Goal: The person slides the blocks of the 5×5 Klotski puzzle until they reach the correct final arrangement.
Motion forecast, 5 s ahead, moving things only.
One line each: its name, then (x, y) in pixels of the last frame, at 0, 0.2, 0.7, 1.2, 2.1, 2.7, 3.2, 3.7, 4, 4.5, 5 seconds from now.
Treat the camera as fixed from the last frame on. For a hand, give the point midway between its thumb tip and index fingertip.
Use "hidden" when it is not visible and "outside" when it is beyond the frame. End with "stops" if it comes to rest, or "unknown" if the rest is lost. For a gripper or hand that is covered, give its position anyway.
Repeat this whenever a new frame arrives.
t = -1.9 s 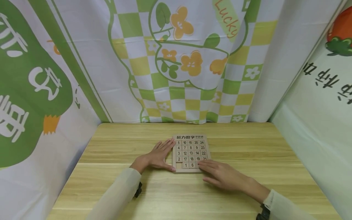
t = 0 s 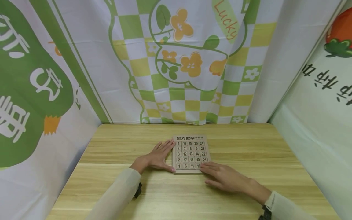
right hand: (205, 174) (205, 172) (207, 159) (205, 150) (203, 148) (204, 152) (201, 152) (193, 152) (188, 151) (182, 151) (186, 150)

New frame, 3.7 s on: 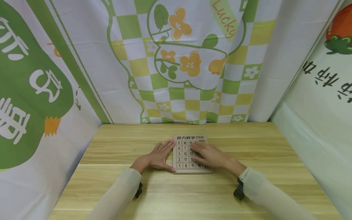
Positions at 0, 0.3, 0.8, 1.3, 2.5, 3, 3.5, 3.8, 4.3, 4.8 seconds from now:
right hand: (193, 151) (189, 151) (182, 150) (186, 150) (187, 158) (185, 168) (183, 176) (183, 174) (182, 170) (185, 170)

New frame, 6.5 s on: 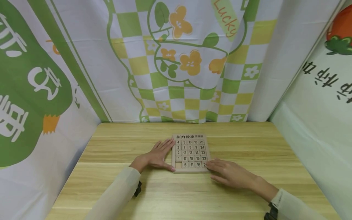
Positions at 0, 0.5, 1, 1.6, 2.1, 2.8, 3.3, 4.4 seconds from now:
right hand: (211, 170) (207, 172) (203, 171) (205, 159) (205, 151) (203, 148) (204, 153) (191, 150)

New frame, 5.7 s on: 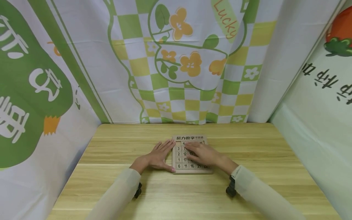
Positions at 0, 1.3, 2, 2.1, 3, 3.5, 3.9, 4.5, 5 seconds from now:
right hand: (188, 150) (185, 166) (184, 175) (184, 175) (184, 167) (194, 167) (203, 167) (210, 170) (210, 171)

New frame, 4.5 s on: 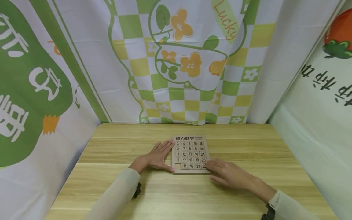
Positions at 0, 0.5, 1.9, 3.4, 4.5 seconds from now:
right hand: (209, 170) (209, 171) (203, 163) (203, 155) (196, 153)

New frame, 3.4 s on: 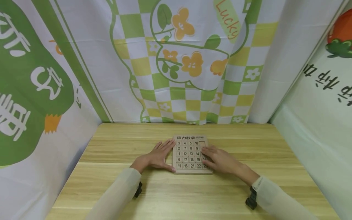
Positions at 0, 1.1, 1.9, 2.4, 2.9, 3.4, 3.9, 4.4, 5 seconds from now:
right hand: (204, 154) (197, 153) (184, 152) (182, 151) (188, 149) (189, 150) (188, 158) (186, 169) (185, 174)

